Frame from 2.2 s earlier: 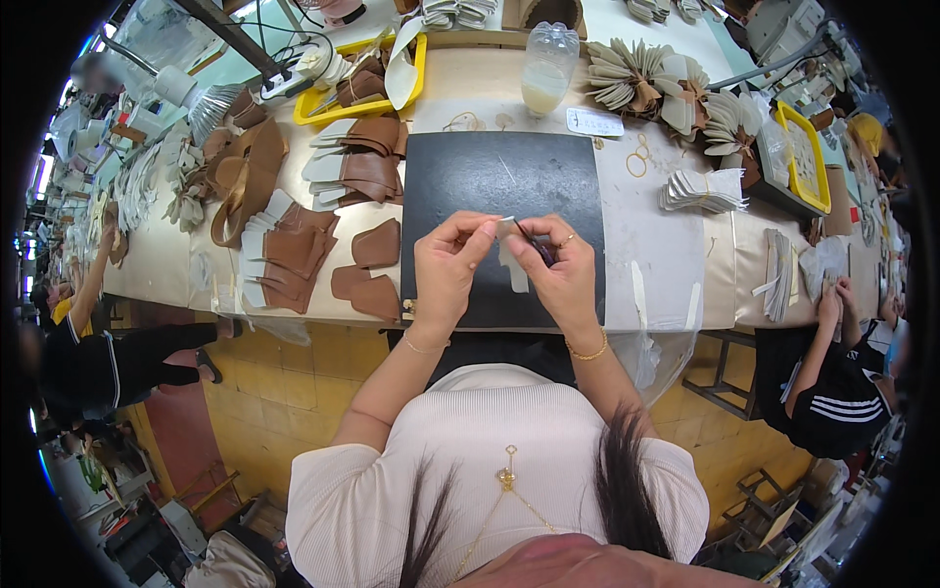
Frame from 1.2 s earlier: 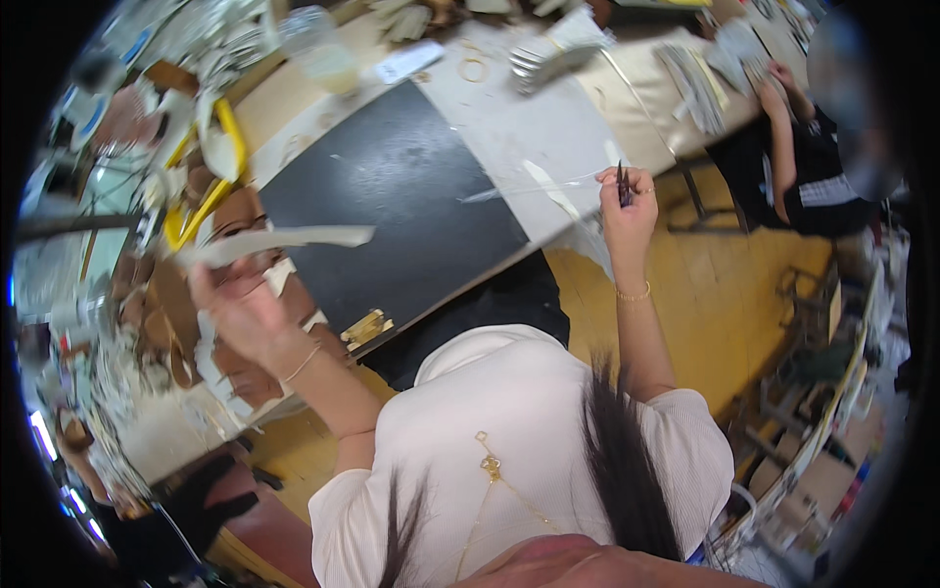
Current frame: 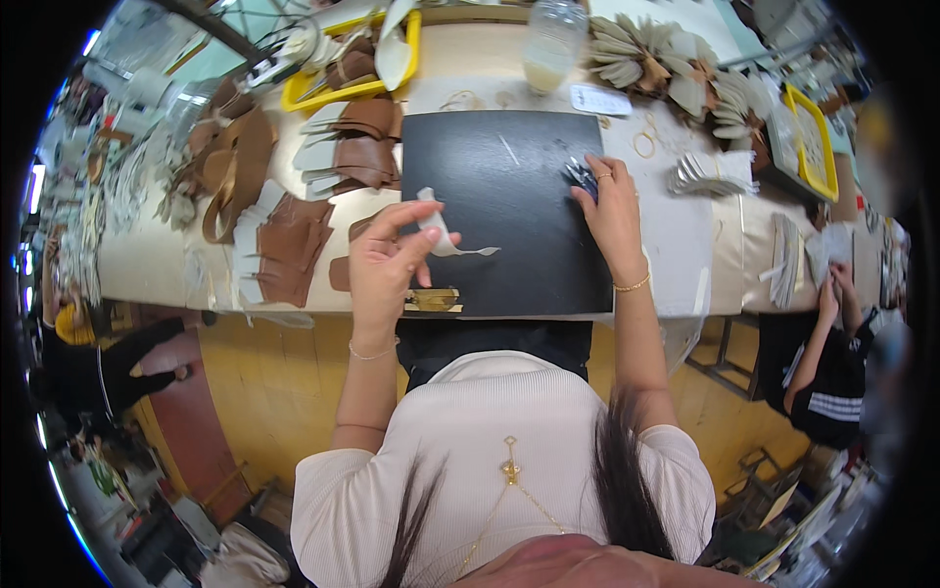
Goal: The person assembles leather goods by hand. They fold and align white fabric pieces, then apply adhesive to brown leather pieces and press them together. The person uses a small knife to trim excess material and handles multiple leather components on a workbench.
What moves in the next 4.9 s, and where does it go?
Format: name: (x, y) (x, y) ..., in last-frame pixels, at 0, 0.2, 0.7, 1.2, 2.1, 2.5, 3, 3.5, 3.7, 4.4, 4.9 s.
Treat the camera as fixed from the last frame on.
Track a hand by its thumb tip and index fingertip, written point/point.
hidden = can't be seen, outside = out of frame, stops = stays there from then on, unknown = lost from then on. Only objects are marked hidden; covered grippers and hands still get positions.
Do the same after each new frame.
white tape strip: (439, 235) (454, 245) (481, 242) (483, 255) (476, 199) (479, 219) (476, 221) (462, 238) (461, 241) (470, 229) (478, 219)
blue thread snips: (582, 176) (553, 184) stops
left hand: (433, 229)/(432, 202) (452, 245)/(453, 216) (483, 250)/(487, 216) (481, 250)/(488, 222) (491, 248)/(496, 226) (484, 244)/(492, 232) (472, 247)/(474, 227) (467, 266)/(454, 227) (471, 259)/(451, 217) (479, 256)/(444, 197) (470, 280)/(418, 204)
right hand: (581, 187)/(592, 159) (543, 181)/(507, 181) (543, 185)/(465, 234) (549, 190)/(470, 238) (547, 208)/(480, 238) (501, 242)/(480, 242) (482, 281)/(473, 254) (481, 298)/(466, 275) (485, 287)/(464, 267) (518, 236)/(471, 238) (549, 178)/(482, 177)

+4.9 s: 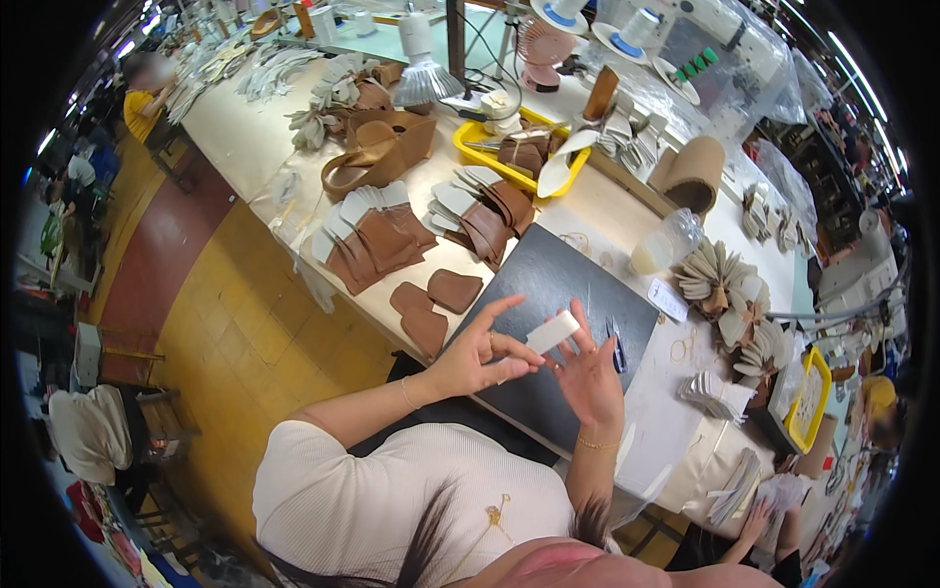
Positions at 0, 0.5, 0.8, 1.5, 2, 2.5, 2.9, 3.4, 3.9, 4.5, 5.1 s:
white tape strip: (552, 332) (543, 323) (550, 326) (544, 328) (569, 338) (580, 313) (574, 332) (567, 338) (525, 368) (547, 339) (540, 342)
left hand: (523, 369)/(521, 294) (520, 341)/(528, 332) (526, 348)/(532, 341) (520, 314)/(560, 310) (540, 353)/(580, 383) (557, 342)/(558, 297) (566, 374)/(550, 370) (541, 304)/(545, 301) (535, 354)/(538, 368) (510, 304)/(526, 323) (540, 361)/(528, 351)
right hand: (615, 335)/(568, 306) (613, 329)/(542, 315) (612, 338)/(553, 310) (597, 374)/(535, 342) (616, 368)/(564, 324) (580, 379)/(574, 304) (590, 389)/(572, 312) (601, 406)/(552, 335) (518, 421)/(519, 371) (524, 391)/(539, 327) (542, 425)/(528, 329)

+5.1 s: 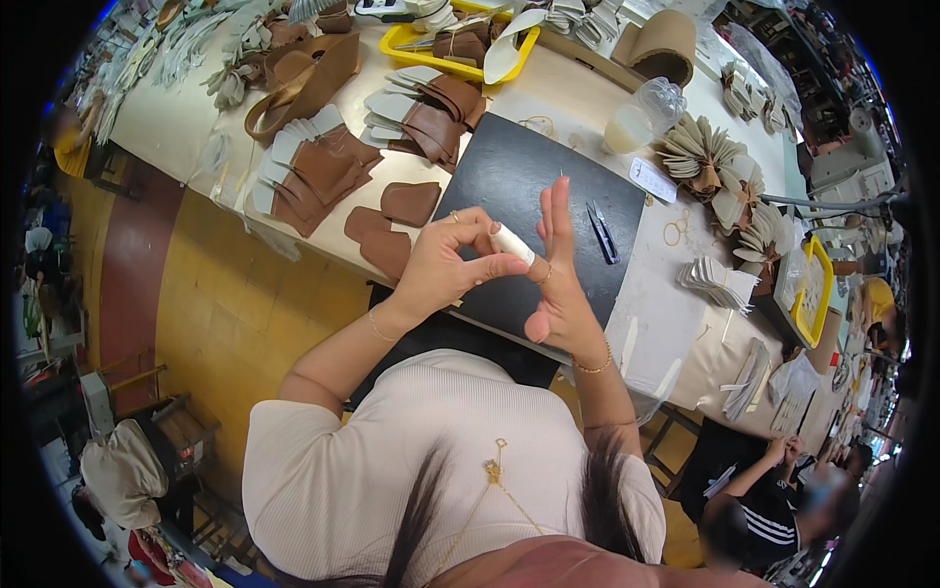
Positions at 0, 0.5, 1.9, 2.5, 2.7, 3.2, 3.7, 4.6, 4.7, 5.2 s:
white tape strip: (511, 244) (573, 211) (531, 189) (647, 212) (712, 217) hidden hidden (722, 257) (651, 274) (617, 244)
long brown thread: hidden hidden hidden (495, 250) (460, 215) (366, 191) (447, 245) (472, 253) (482, 298) (487, 261)
left hand: (516, 266)/(500, 256) (478, 267)/(476, 260) (228, 190)/(231, 189) (385, 285)/(386, 281) (245, 262)/(255, 269) (96, 255)/(95, 263) (94, 320)/(92, 317) (210, 262)/(218, 258) (327, 285)/(323, 279) (356, 270)/(356, 276)
right hand: (529, 346)/(494, 232) (544, 237)/(554, 210) (515, 204)/(516, 193) (622, 225)/(620, 220) (707, 226)/(701, 216) (741, 239)/(731, 230) (744, 266)/(738, 256) (705, 272)/(709, 256) (632, 285)/(628, 277) (602, 259)/(595, 251)

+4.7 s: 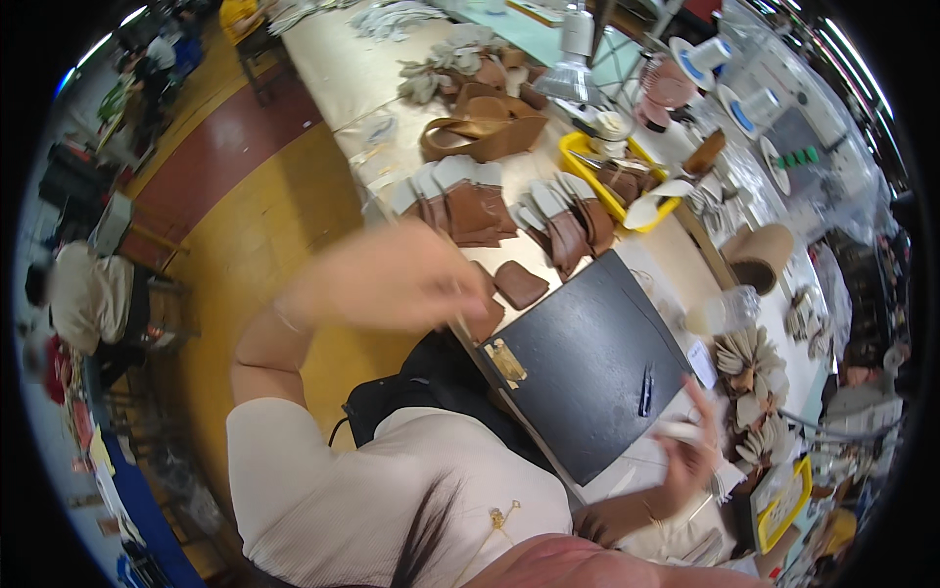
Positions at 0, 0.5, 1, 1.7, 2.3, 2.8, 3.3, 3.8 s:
white tape strip: (679, 431) (669, 398) (641, 465) hidden hidden hidden hidden hidden
long brown thread: (566, 390) (583, 365) (554, 382) (476, 511) (508, 402) (571, 395) (588, 401) (563, 460)
left hand: (472, 313)/(464, 306) (495, 316)/(485, 319) (296, 93)/(294, 96) (215, 98)/(219, 104) (348, 51)/(352, 47) (477, 68)/(481, 72) (484, 50)/(481, 55) (422, 46)/(412, 41)
right hand: (661, 433)/(661, 427) (654, 404)/(650, 396) (629, 475)/(629, 472) outside unknown

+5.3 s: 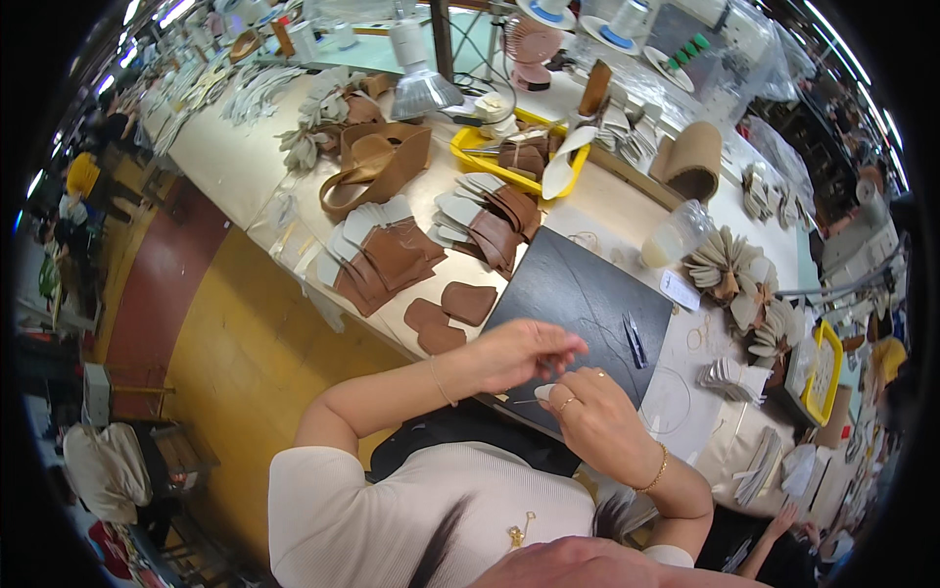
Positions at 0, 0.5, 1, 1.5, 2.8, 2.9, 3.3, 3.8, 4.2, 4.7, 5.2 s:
white tape strip: (545, 392) (502, 393) (517, 397) (683, 395) (560, 299) (608, 296) (561, 342) (783, 474) (689, 454) (658, 472) (641, 482)
blue thread snips: (633, 340) (633, 340) (633, 340) (633, 340) (540, 290) (592, 307) (581, 351) (786, 493) (697, 468) (620, 509) (635, 498)
long brown thread: (587, 326) (606, 325) (608, 316) (570, 348) (587, 266) (569, 272) (547, 332) (680, 391) (663, 455) (626, 483) (624, 484)
left hand: (567, 332)/(578, 351) (480, 230)/(497, 234) (408, 144)/(428, 131) (302, 167)/(312, 140) (528, 308)/(541, 264) (524, 309)/(538, 265) (264, 265)/(288, 177) (313, 156)/(326, 112) (646, 433)/(683, 422) (605, 313)/(619, 291) (561, 263)/(569, 250)
right hand: (555, 407)/(551, 401) (503, 405)/(509, 404) (512, 407)/(516, 405) (670, 402)/(680, 401) (536, 303)/(561, 296) (564, 300)/(599, 280) (562, 367)/(555, 344) (766, 477)/(771, 467) (674, 473)/(675, 463) (618, 505)/(618, 508) (629, 498)/(638, 483)

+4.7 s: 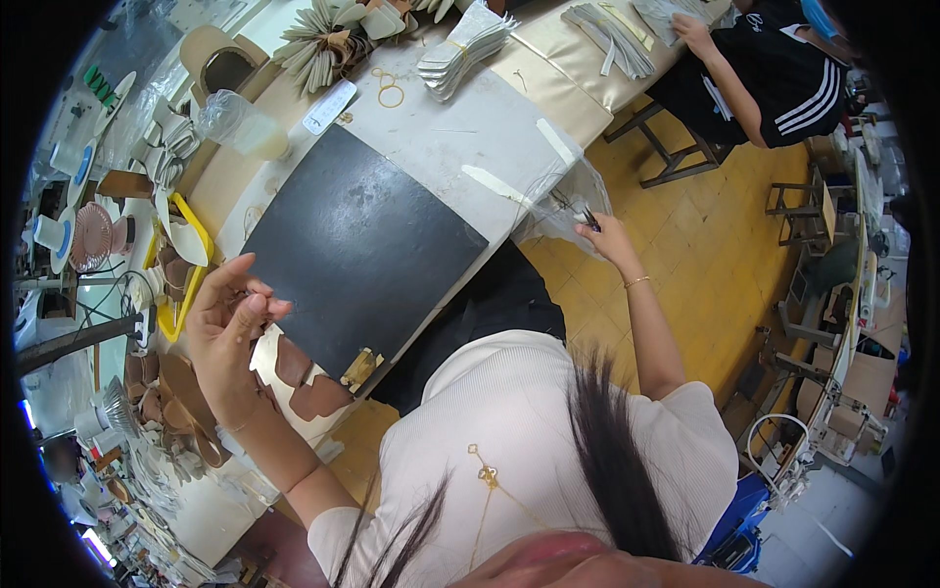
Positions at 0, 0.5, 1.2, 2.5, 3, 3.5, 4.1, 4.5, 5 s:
white tape strip: (520, 207) (550, 203) (618, 170) hidden (344, 256) (349, 256) (338, 271) (341, 298) (344, 305)
blue thread snips: (587, 219) (568, 215) (627, 183) (401, 152) stops
long brown thread: (558, 203) (543, 224) (568, 195) hidden hidden hidden hidden hidden hidden
sewing needle: hidden hidden hidden hidden (334, 284) (331, 294) (328, 307) (325, 316) (326, 320)
left hand: (259, 295)/(248, 260) (223, 322)/(215, 305) (210, 331)/(206, 316) (295, 315)/(298, 303) (324, 298)/(332, 285) (313, 312)/(317, 302) (257, 367)/(258, 356) (316, 327)/(322, 319) (317, 331)/(321, 327)
right hand: (581, 221)/(585, 220) (564, 222)/(549, 207) (592, 190)/(594, 178) (459, 122)/(446, 112) (345, 279)/(339, 272) (349, 276)/(344, 270) (337, 298)/(336, 284) (340, 319)/(339, 307) (345, 323)/(346, 313)

